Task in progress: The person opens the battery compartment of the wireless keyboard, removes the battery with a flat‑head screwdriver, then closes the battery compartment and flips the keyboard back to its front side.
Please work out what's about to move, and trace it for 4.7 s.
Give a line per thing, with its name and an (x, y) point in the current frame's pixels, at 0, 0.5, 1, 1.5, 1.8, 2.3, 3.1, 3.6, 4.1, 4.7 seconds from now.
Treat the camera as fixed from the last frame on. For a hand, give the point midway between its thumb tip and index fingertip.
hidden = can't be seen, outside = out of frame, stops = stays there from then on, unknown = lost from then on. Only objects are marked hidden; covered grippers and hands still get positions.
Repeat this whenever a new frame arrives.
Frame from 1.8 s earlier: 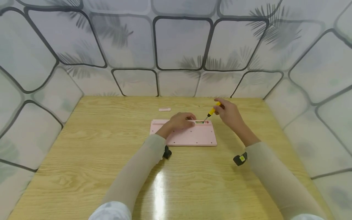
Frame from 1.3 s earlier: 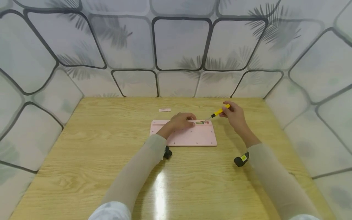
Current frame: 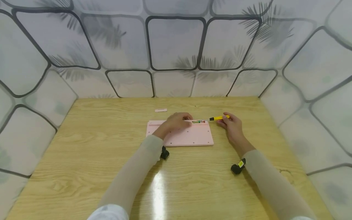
yellow-handled screwdriver: (216, 119) (216, 118) (217, 119) (218, 121) (218, 123) (220, 126) (242, 132) stops
right hand: (223, 114) (224, 114) (225, 114) (225, 119) (224, 123) (225, 128) (246, 136) (244, 136) (243, 136) (247, 126)

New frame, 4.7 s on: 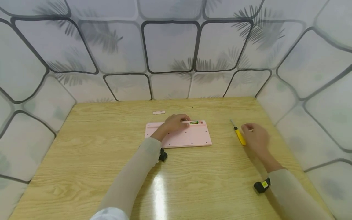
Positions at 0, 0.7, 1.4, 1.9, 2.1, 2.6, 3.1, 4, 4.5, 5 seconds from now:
left hand: (190, 122) (190, 122) (189, 122) (189, 122) (189, 122) (194, 121) (198, 121) (199, 120) (196, 114) (193, 113)
right hand: (243, 125) (214, 121) (200, 121) stops

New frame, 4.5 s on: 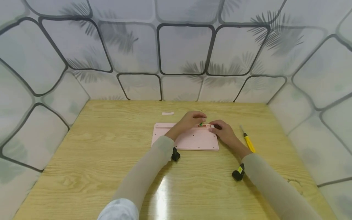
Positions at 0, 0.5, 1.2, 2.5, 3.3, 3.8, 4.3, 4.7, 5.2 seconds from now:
green battery: (201, 123) (198, 121) (194, 118) (174, 117) (170, 117) (169, 118) stops
left hand: (206, 118) (202, 116) (195, 117) (174, 117) (170, 117) (168, 117) (168, 117) (167, 117) (166, 113)

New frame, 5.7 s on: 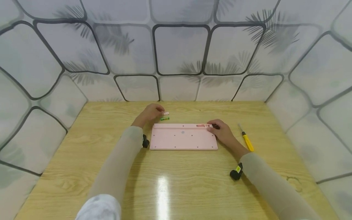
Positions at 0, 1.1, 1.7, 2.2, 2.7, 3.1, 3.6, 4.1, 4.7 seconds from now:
small pink battery cover: (166, 113) (166, 111) (181, 113) (194, 117) (204, 123) (205, 125) stops
left hand: (164, 112) (166, 110) (181, 112) (194, 116) (203, 122) stops

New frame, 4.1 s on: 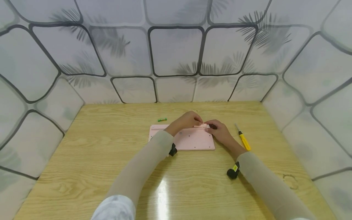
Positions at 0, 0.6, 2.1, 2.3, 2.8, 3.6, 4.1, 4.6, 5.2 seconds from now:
pink wireless keyboard: (181, 137) (181, 137) (181, 137) (181, 137) (181, 137) (181, 137) (184, 138) (198, 131) (203, 128)
left hand: (201, 123) (201, 124) (200, 124) (200, 124) (202, 124) (209, 127) (211, 123) (215, 107) (210, 95)
right hand: (205, 126) (205, 126) (205, 126) (205, 126) (205, 126) (212, 130) (213, 128) (221, 111) (218, 96)

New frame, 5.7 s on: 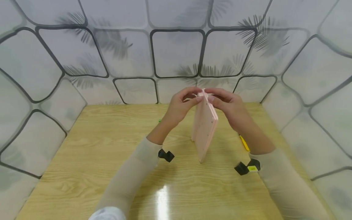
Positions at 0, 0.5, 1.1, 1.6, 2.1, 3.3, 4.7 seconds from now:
pink wireless keyboard: (203, 126) (199, 127) (189, 128) (181, 132) (173, 135) (170, 143) (180, 141)
left hand: (201, 94) (194, 95) (178, 98) (163, 102) (150, 108) (141, 124) (150, 128)
right hand: (207, 94) (200, 96) (187, 111) (185, 128) (188, 137) (200, 137) (209, 127)

